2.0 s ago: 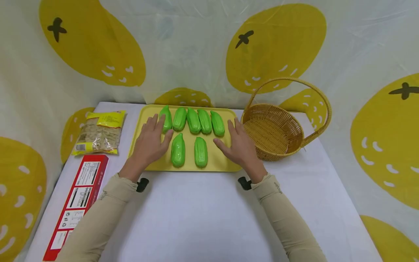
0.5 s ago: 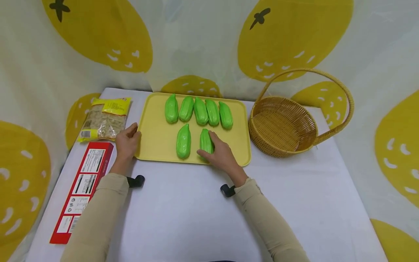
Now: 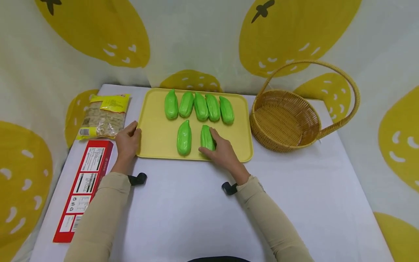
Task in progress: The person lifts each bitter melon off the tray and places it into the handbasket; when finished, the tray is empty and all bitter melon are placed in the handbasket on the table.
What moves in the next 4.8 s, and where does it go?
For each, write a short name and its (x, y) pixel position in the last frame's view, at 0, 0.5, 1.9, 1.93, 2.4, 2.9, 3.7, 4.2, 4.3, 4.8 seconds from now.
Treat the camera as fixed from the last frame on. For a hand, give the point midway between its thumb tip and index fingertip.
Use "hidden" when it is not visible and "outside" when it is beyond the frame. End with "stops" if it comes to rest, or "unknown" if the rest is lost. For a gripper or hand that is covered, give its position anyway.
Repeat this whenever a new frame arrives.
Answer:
green bitter melon: (207, 140) (213, 132) (260, 112) (262, 112) (277, 115) (275, 115) (263, 112) stops
right hand: (209, 137) (217, 130) (265, 112) (267, 112) (284, 112) (281, 110) (269, 106) (268, 109) stops

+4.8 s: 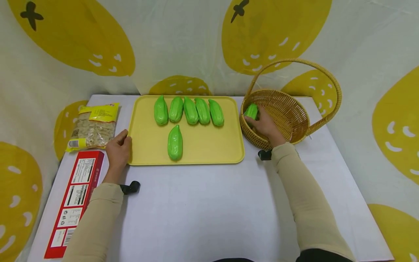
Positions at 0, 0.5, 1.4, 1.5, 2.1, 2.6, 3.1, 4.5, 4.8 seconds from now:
green bitter melon: (175, 143) (175, 143) (175, 143) (175, 143) (175, 143) (174, 142) (174, 142) (182, 129) (192, 123)
right hand: (254, 110) (259, 109) (218, 115) (212, 118) (184, 130) (174, 139) (171, 141) (180, 129) (192, 122)

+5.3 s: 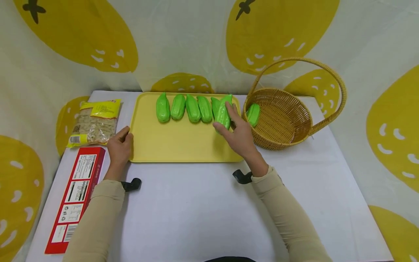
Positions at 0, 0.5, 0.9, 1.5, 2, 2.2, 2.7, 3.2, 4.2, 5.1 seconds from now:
green bitter melon: (224, 113) (243, 111) (257, 109) (265, 113) (265, 115) (264, 117) (264, 119) stops
right hand: (225, 112) (246, 109) (261, 106) (270, 108) (268, 109) (267, 111) (266, 115) (266, 115) (270, 105) (241, 100)

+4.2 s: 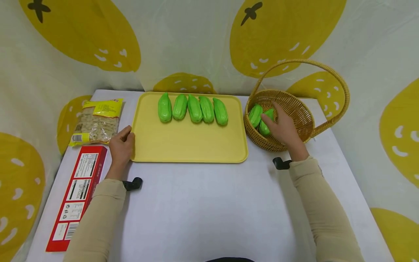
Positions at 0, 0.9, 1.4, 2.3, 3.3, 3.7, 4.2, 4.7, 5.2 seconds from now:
green bitter melon: (221, 111) (221, 111) (221, 111) (220, 111) (219, 111) (219, 109) (219, 106) (226, 104) (240, 106)
right hand: (272, 107) (244, 101) (233, 103) (224, 109) (224, 109) (223, 108) (224, 105) (232, 104) (246, 106)

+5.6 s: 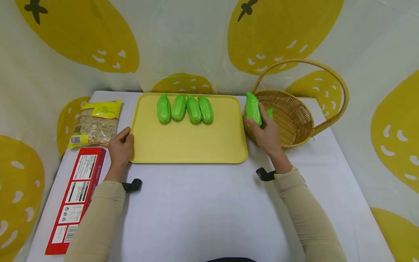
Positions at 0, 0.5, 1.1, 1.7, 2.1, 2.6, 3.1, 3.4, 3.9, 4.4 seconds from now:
green bitter melon: (253, 110) (271, 112) (278, 113) (281, 116) (280, 117) (280, 119) (280, 120) (281, 120) (281, 124) (282, 124)
right hand: (259, 110) (278, 110) (286, 111) (287, 112) (286, 114) (286, 114) (286, 116) (286, 116) (289, 114) (288, 112)

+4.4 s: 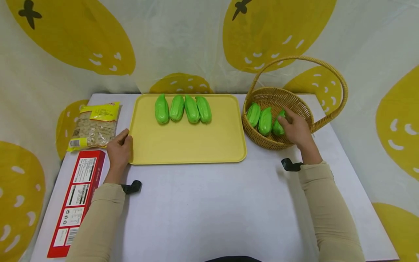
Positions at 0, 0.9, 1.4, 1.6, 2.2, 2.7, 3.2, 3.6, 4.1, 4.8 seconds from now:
right hand: (286, 110) (259, 104) (239, 104) (231, 104) (220, 104) (215, 104) (208, 105) (206, 105) (207, 106) (211, 105)

